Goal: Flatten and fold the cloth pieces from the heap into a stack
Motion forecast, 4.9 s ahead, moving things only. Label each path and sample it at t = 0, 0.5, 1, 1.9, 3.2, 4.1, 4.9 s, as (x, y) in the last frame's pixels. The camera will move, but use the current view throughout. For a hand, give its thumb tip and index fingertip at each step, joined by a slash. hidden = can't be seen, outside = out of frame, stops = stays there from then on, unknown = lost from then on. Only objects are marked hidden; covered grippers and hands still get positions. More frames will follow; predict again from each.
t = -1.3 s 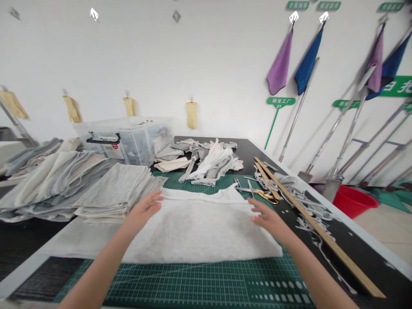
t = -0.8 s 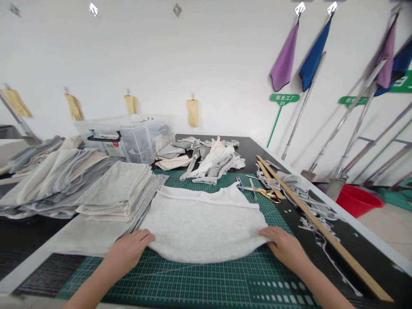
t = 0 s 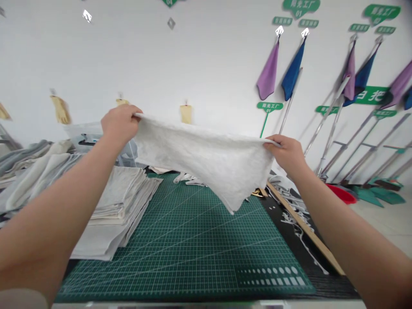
white cloth piece: (206, 159) (213, 162) (199, 225) (202, 222) stops
gold-handled scissors: (257, 192) (257, 192) (257, 192) (244, 190) (247, 182) (253, 189) (252, 188)
blue thread snips: (229, 183) (229, 183) (229, 183) (229, 183) (229, 183) (240, 184) (240, 189)
left hand: (139, 116)/(138, 114) (158, 132)/(159, 129) (157, 181)/(162, 179) (175, 210)/(178, 209) stops
right hand: (266, 145)/(262, 142) (282, 134)/(280, 133) (216, 264)/(212, 252) (243, 191)/(244, 190) (234, 178)/(238, 179) (241, 187)/(245, 188) (252, 192)/(259, 194)

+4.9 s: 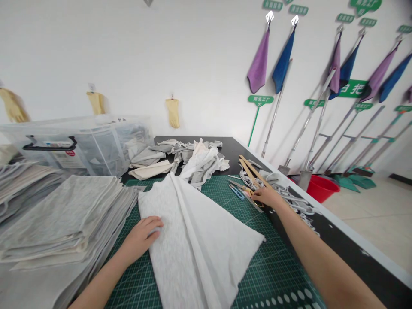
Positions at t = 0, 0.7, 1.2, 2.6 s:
right hand: (251, 195)/(257, 197) (256, 191)/(257, 195) (259, 192)/(260, 194) (252, 190)/(254, 190)

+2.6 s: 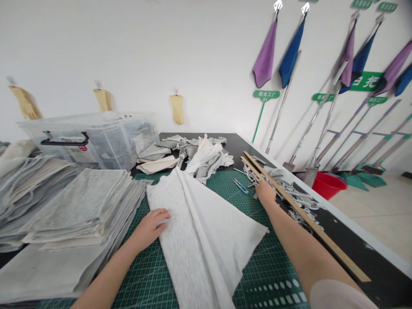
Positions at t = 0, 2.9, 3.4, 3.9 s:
white cloth piece: (200, 233) (189, 269) (192, 270) (193, 269)
gold-handled scissors: (258, 183) (266, 191) stops

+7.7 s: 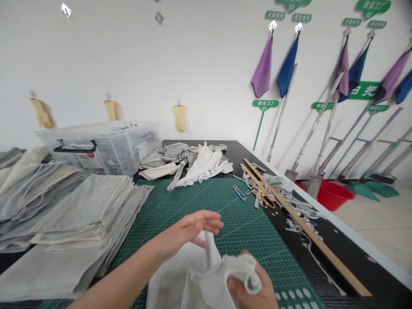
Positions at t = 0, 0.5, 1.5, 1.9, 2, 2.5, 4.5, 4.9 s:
white cloth piece: (200, 279) (199, 301) (206, 248) (195, 205) (197, 193) (197, 140) (194, 284) (197, 235)
left hand: (204, 225)/(220, 218) (189, 253)/(187, 244) (130, 214)/(148, 218) (112, 158)/(134, 149) (121, 141)/(141, 135) (160, 88)/(168, 90) outside/(126, 300) (172, 204)/(171, 192)
right hand: (231, 274)/(238, 276) (244, 245)/(246, 227) (266, 204)/(267, 197) (276, 172)/(280, 167) (268, 158)/(270, 155) (252, 101)/(252, 101) unknown

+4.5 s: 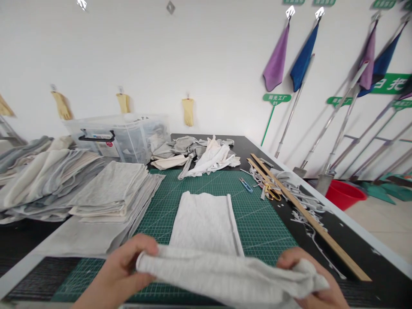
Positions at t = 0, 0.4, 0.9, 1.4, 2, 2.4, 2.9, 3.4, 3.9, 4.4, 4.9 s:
white cloth piece: (209, 249) (208, 216) (203, 217) (206, 209) (200, 204) (206, 208) (208, 213) (207, 212) (210, 171) (209, 164) (209, 247)
left hand: (153, 269)/(155, 255) (185, 188)/(183, 179) (194, 195)/(195, 185) (183, 216)/(183, 204) (204, 248)/(208, 220) (178, 224)/(186, 221) (187, 200)/(188, 190) (192, 196)/(193, 192) (189, 151)/(187, 145) (181, 149)/(181, 143) (170, 274)/(184, 273)

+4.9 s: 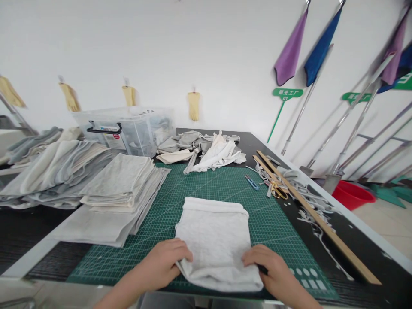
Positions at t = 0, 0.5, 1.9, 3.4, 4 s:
white cloth piece: (216, 242) (216, 228) (209, 232) (158, 134) (125, 168)
left hand: (177, 266)/(191, 265) (183, 244)/(190, 240) (197, 200)/(196, 198) (149, 121)/(145, 116) (108, 196)/(122, 180)
right hand: (260, 270)/(243, 269) (250, 247)/(242, 243) (221, 235)/(216, 226) (202, 211)/(200, 214) (201, 213)/(199, 217)

